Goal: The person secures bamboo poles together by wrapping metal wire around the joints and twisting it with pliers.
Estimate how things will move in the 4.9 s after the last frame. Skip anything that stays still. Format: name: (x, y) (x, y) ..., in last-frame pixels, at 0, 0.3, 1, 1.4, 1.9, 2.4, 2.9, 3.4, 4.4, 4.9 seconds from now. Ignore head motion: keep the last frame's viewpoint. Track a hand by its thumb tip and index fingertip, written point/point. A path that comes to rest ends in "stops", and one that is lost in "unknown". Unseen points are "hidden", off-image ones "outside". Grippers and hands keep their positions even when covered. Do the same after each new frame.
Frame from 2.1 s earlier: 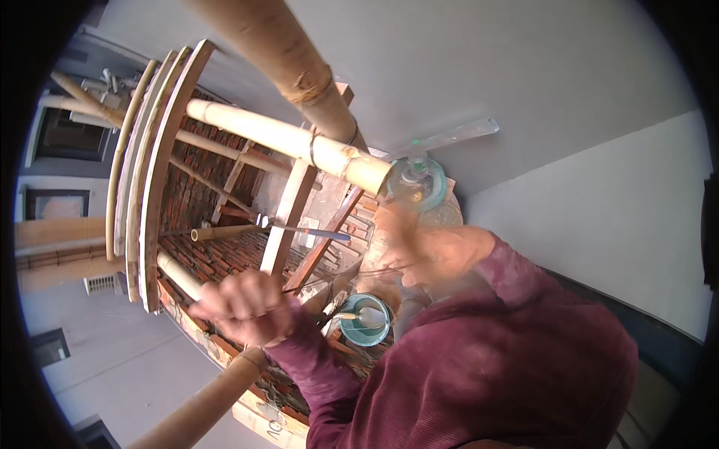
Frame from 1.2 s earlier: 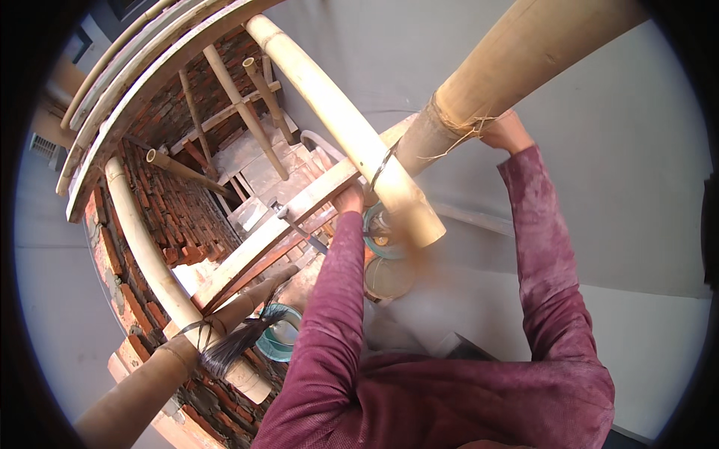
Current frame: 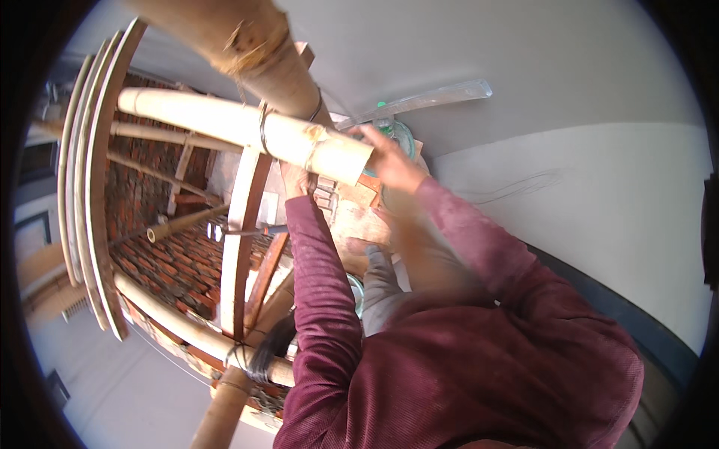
length of thin dark tie wire: (337, 157) (328, 194) (327, 146) (318, 135) (321, 192) (312, 128) (320, 129) (317, 132) (296, 86) (303, 80)
left hand: (307, 143)/(299, 138) (300, 152)/(303, 146) (316, 132)/(322, 123) (321, 126)/(326, 121) (318, 163)/(315, 162) (309, 173)/(288, 162) (308, 173)/(302, 167) (300, 182)/(308, 177) (298, 144)/(297, 136) (301, 128)/(306, 117)
right hand: (361, 147)/(351, 138) (337, 190)/(332, 179) (351, 158)/(347, 149) (326, 128)/(327, 132) (322, 147)/(318, 149) (315, 137)/(312, 151) (335, 140)/(345, 143) (342, 136)/(339, 139) (358, 121)/(361, 115) (365, 119)/(373, 109)

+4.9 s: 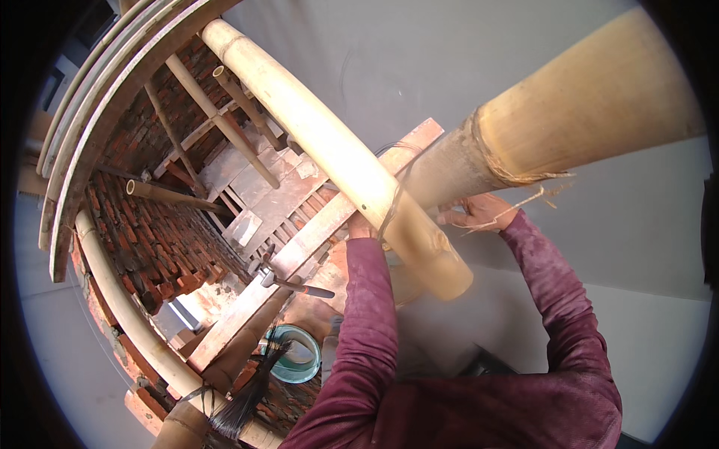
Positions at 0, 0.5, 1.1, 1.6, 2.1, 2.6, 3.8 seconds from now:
length of thin dark tie wire: (395, 147) (394, 152) (382, 142) (429, 173) (417, 201) (411, 205) (413, 207)
left hand: (360, 189)/(366, 180) (361, 184)/(367, 176) (360, 180)/(361, 175) (379, 225)/(380, 214) (398, 222)/(400, 220) (394, 220)/(394, 218) (429, 251)/(437, 250)
right hand: (443, 222)/(448, 215) (413, 151)/(410, 150) (400, 116)/(397, 111) (442, 167)/(439, 168) (430, 208)/(419, 208) (423, 215)/(424, 218) (394, 235)/(400, 224)

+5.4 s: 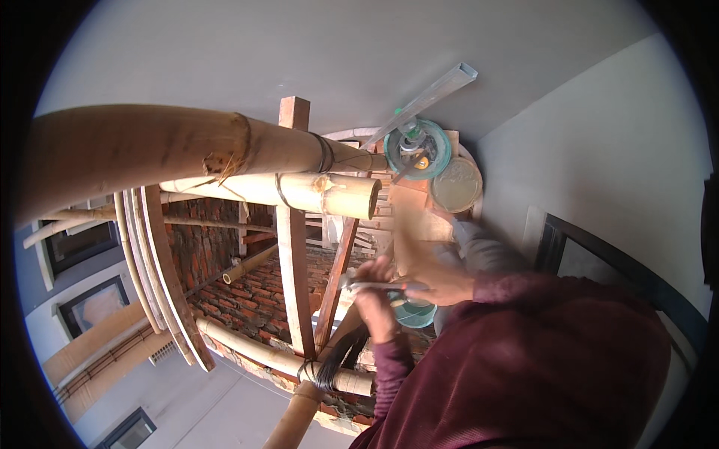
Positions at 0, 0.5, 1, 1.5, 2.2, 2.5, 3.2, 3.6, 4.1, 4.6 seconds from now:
blue-handled pliers: (380, 285) (418, 182) (377, 160) (374, 165) (385, 173) (383, 177) (387, 177) (382, 166) (369, 158) (388, 173)
left hand: (359, 290)/(369, 262) (350, 175)/(356, 155) (356, 176)/(353, 162) (355, 180)/(355, 162) (390, 166)/(397, 165) (389, 171)/(402, 165) (392, 169)/(402, 168) (399, 168)/(404, 154) (396, 160)/(378, 137) (389, 159)/(398, 166)
right hand: (410, 294)/(406, 285) (453, 213)/(434, 175) (426, 179)/(409, 141) (423, 179)/(405, 154) (421, 199)/(416, 178) (416, 205)/(417, 202) (412, 190)/(403, 192) (427, 185)/(416, 171) (395, 158)/(379, 141) (419, 197)/(421, 201)

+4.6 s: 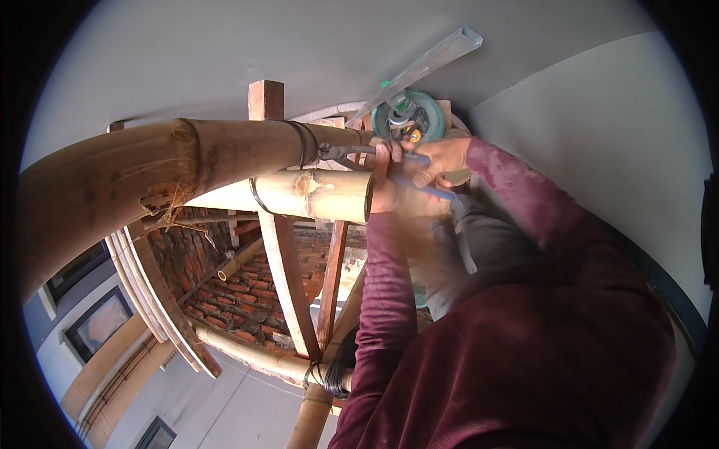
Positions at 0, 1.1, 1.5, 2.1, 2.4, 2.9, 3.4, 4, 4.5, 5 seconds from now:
blue-handled pliers: (379, 162) (378, 166) (366, 150) (367, 152) (366, 151) (368, 155) (371, 160) (360, 142) (370, 158) (363, 152)
left hand: (378, 147)/(389, 153) (380, 155)/(396, 147) (375, 133)/(387, 135) (410, 140)/(386, 140) (416, 144)/(375, 122) (420, 149)/(383, 131) (386, 145)/(399, 138) (363, 129)/(385, 117) (410, 163)/(396, 133) (392, 148)/(370, 138)
right hand: (416, 186)/(418, 189) (419, 186)/(408, 200) (408, 161)/(399, 141) (411, 159)/(395, 146) (417, 159)/(404, 127) (415, 164)/(408, 150) (415, 174)/(410, 188) (408, 133)/(393, 113) (419, 179)/(407, 164) (388, 163)/(370, 150)

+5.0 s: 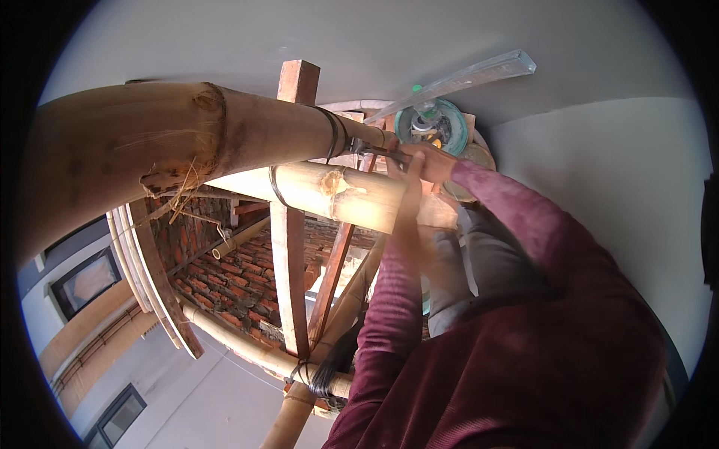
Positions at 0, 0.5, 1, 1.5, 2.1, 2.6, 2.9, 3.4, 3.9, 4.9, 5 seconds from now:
blue-handled pliers: (388, 153) (428, 184) (437, 183) (405, 165) (408, 143) (420, 155) (441, 170) (410, 154) (400, 152) (389, 142) (386, 141)
left hand: (419, 154)/(397, 138) (426, 241)/(427, 230) (315, 218)/(294, 221) (301, 222)/(282, 230) (301, 225)/(288, 230) stops
right hand: (410, 168)/(394, 151) (454, 197)/(438, 211) (443, 193)/(436, 198) (444, 222)/(420, 158) (457, 162)/(435, 116) (446, 190)/(453, 166) (452, 200)/(447, 189) (432, 193)/(433, 168) (447, 177)/(434, 167) (422, 142)/(399, 124) (415, 139)/(397, 123)

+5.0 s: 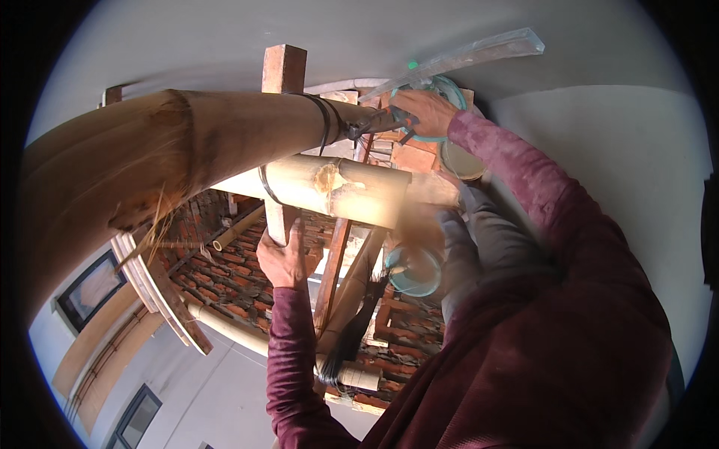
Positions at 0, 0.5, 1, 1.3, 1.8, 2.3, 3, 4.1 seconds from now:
blue-handled pliers: (382, 123) (393, 154) (404, 163) (405, 156) (407, 158) (400, 144) (393, 136) (403, 150)
left hand: (298, 219)/(289, 224) (298, 223)/(289, 226) (419, 218)/(413, 204) (394, 151)/(412, 124) (390, 163)/(417, 118) (425, 133)/(417, 130) (437, 147)/(412, 112) (420, 129)/(432, 137)
right hand: (413, 120)/(392, 104) (437, 183)/(420, 182) (439, 186)/(414, 200) (437, 176)/(422, 188) (442, 173)/(410, 159) (440, 173)/(434, 134) (440, 148)/(435, 131) (448, 177)/(443, 156)

